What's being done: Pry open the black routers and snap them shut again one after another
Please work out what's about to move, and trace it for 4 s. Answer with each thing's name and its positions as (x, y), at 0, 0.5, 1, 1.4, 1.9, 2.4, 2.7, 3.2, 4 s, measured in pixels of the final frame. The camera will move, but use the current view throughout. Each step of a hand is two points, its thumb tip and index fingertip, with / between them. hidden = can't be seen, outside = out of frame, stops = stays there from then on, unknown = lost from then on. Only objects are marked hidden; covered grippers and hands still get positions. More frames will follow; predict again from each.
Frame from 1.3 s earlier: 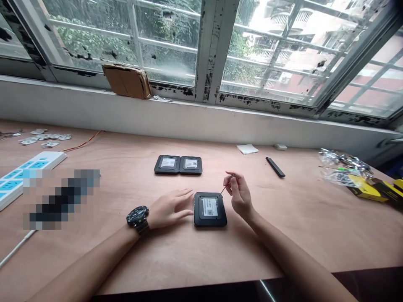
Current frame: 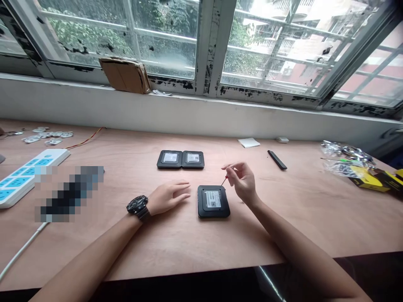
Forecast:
black router with white label: (213, 202) (213, 202) (213, 202) (215, 202) (217, 196) (162, 185) (140, 172) (154, 158) (180, 161)
black router with white label: (193, 159) (193, 159) (193, 159) (193, 159) (193, 159) (193, 159) (193, 159) (207, 181) (211, 191)
black router with white label: (169, 159) (169, 159) (169, 159) (169, 159) (169, 159) (169, 159) (169, 159) (176, 159) (202, 161)
small red-handled screwdriver: (225, 178) (201, 181) (222, 172) (239, 175) (240, 178) stops
left hand: (189, 195)/(193, 186) (184, 190)/(187, 188) (184, 189)/(186, 183) (194, 203)/(208, 192) (224, 213)/(224, 191) (166, 201)/(171, 184) (154, 184)/(151, 171) (167, 169)/(169, 157) (193, 171)/(195, 160)
right hand: (229, 168)/(230, 170) (207, 171)/(207, 171) (226, 164)/(229, 166) (229, 177)/(231, 178) (226, 179)/(226, 181) (218, 182)/(212, 177) (197, 178)/(193, 162) (217, 207)/(210, 190) (225, 215)/(214, 205)

